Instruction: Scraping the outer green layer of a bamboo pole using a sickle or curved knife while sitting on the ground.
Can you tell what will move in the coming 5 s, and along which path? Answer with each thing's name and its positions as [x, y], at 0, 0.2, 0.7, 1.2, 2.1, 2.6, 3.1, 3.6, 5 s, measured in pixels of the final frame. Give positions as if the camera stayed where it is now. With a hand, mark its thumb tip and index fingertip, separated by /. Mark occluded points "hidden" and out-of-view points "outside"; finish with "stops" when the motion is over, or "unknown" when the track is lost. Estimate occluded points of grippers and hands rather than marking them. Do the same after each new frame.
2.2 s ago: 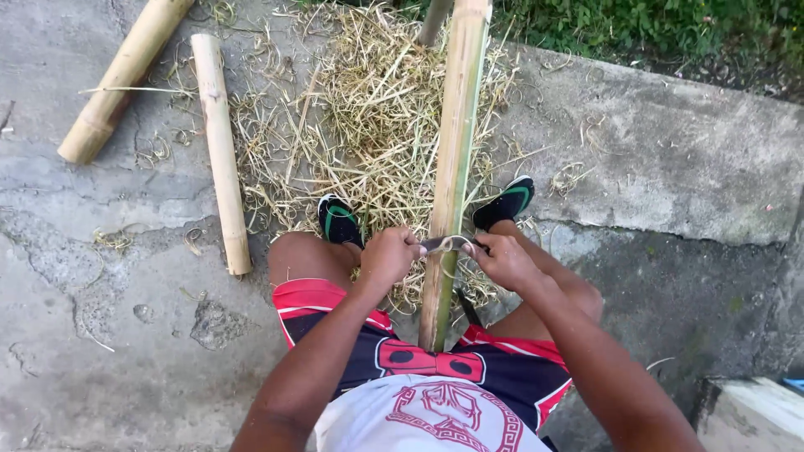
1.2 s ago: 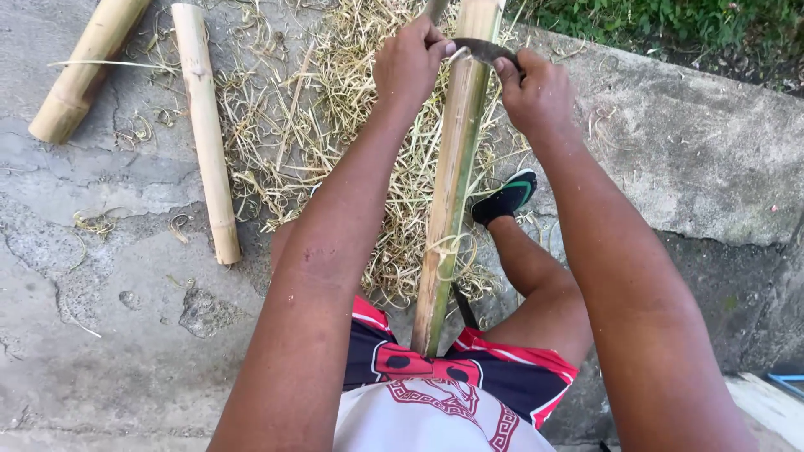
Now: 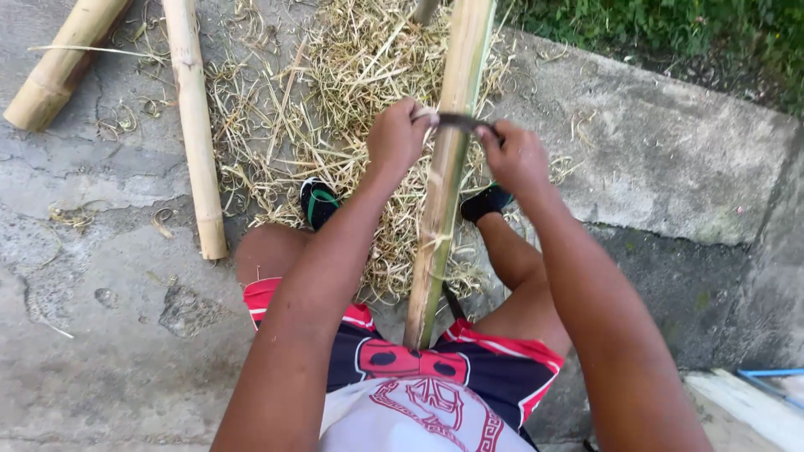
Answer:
curved sickle: [465, 122] [473, 23] [475, 26] [451, 168] [437, 265] [466, 55] [470, 53] [443, 190] [456, 114]
left hand: [433, 114]/[422, 126] [441, 17]/[431, 25] [444, 24]/[433, 29] [416, 162]/[410, 170] [407, 259]/[399, 266] [429, 53]/[429, 56] [432, 52]/[428, 59] [407, 184]/[407, 192] [425, 114]/[424, 119]
right hand: [480, 129]/[489, 143] [490, 33]/[501, 55] [486, 35]/[499, 52] [460, 177]/[475, 192] [450, 268]/[465, 275] [480, 64]/[494, 84] [477, 60]/[489, 77] [451, 197]/[467, 208] [467, 122]/[482, 136]

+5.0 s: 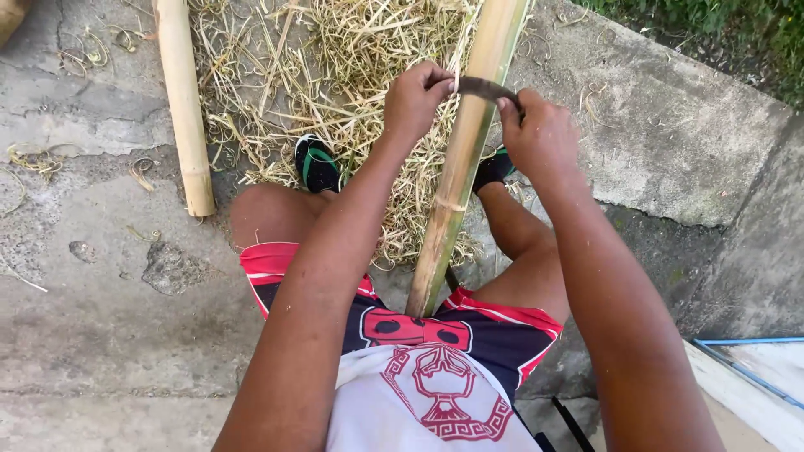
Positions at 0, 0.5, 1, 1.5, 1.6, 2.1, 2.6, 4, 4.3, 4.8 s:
curved sickle: [487, 89] [451, 195] [450, 187] [474, 170] [487, 118] outside outside [494, 27] outside outside
left hand: [451, 85]/[448, 90] [421, 193]/[417, 194] [414, 179]/[414, 185] [433, 164]/[428, 154] [454, 108]/[441, 96] outside outside [483, 5]/[467, 13] outside outside
right hand: [502, 101]/[516, 118] [466, 205]/[477, 211] [468, 195]/[481, 206] [485, 185]/[493, 193] [502, 130]/[503, 141] outside outside [498, 43]/[490, 65] outside outside

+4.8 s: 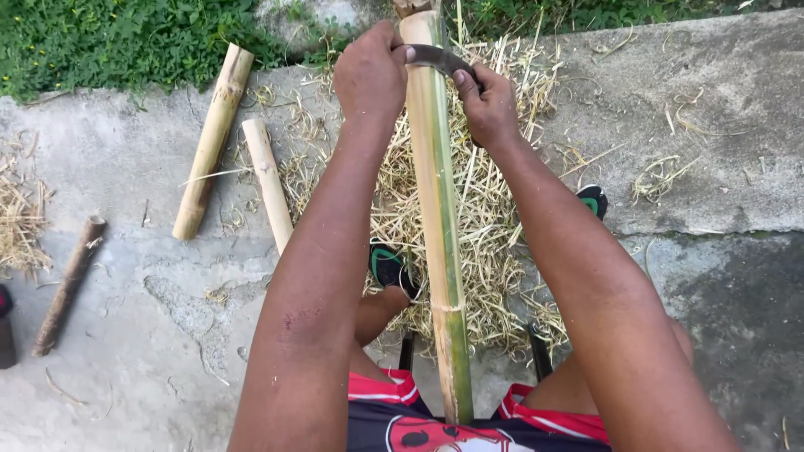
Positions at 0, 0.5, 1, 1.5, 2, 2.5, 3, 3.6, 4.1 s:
curved sickle: [442, 59] [440, 103] [454, 210] [447, 370] [439, 136] [438, 54] [439, 85] [444, 123] [448, 211]
left hand: [410, 47]/[396, 52] [406, 100]/[396, 109] [415, 207]/[408, 216] [412, 381]/[408, 382] [398, 138]/[391, 140] [398, 47]/[387, 51] [386, 80]/[383, 88] [403, 117]/[391, 126] [406, 214]/[399, 218]
right hand: [457, 71]/[462, 91] [454, 120]/[460, 138] [469, 216]/[471, 228] [464, 366]/[476, 366] [456, 142]/[466, 158] [454, 61]/[462, 82] [455, 89]/[460, 109] [457, 129]/[466, 145] [462, 219]/[478, 230]

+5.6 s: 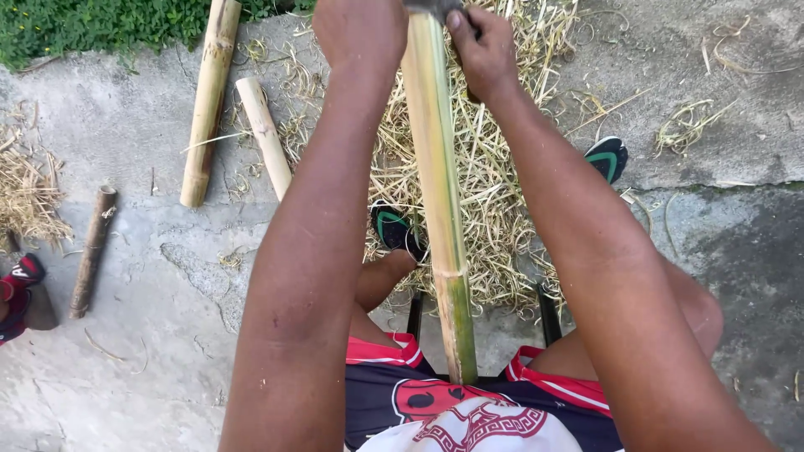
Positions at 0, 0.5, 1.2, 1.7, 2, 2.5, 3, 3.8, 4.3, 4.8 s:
curved sickle: [438, 5] [446, 110] [448, 276] [457, 314] [446, 298] [421, 22] outside outside outside outside
right hand: [452, 15]/[451, 40] [455, 116]/[461, 131] [462, 280]/[471, 285] [471, 308]/[480, 309] [457, 310]/[472, 307] [441, 36]/[447, 57] outside outside outside outside

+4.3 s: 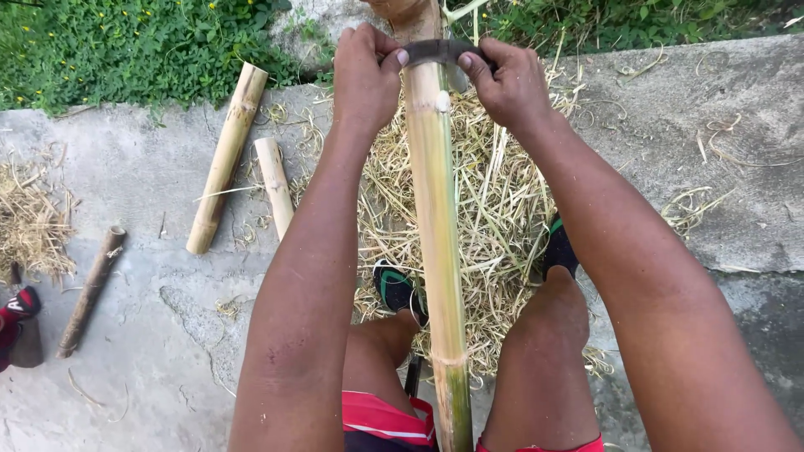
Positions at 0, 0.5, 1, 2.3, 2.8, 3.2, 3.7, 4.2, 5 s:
curved sickle: [447, 50] [464, 69] [460, 54] [563, 43] [506, 50] [456, 56] [458, 34] [484, 121] [473, 41]
long partly green bamboo pole: [440, 249] [440, 249] [440, 249] [466, 259] [468, 260] [477, 245] stops
left hand: [400, 56]/[391, 57] [425, 73]/[414, 74] [420, 55]/[409, 56] [488, 220]/[441, 192] [478, 209]/[449, 183] [400, 64]/[384, 51] [410, 46]/[397, 55] [425, 117]/[422, 128] [418, 50]/[415, 61]
right hand: [462, 60]/[478, 80] [479, 79]/[485, 98] [471, 58]/[482, 77] [576, 77]/[550, 99] [540, 76]/[537, 103] [491, 64]/[510, 86] [480, 38]/[515, 56] [510, 119]/[531, 141] [496, 47]/[522, 65]

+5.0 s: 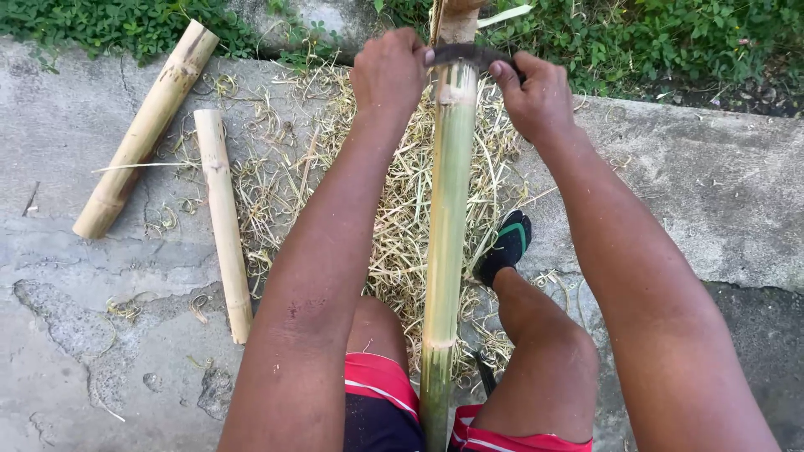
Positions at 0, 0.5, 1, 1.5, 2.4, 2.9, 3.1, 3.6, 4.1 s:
curved sickle: [476, 54] [479, 104] [486, 37] [470, 139] [450, 39] [454, 61] [457, 111] [451, 30] [453, 35]
left hand: [428, 45]/[419, 55] [420, 99]/[419, 113] [439, 27]/[424, 33] [410, 130]/[406, 151] [409, 41]/[408, 48] [416, 66]/[412, 75] [420, 112]/[416, 124] [414, 37]/[414, 42] [413, 41]/[413, 46]
right hand: [494, 65]/[505, 86] [497, 113]/[508, 134] [500, 47]/[511, 70] [487, 140]/[500, 160] [468, 47]/[500, 62] [469, 74]/[498, 98] [466, 115]/[497, 133] [467, 41]/[492, 54] [464, 47]/[491, 59]

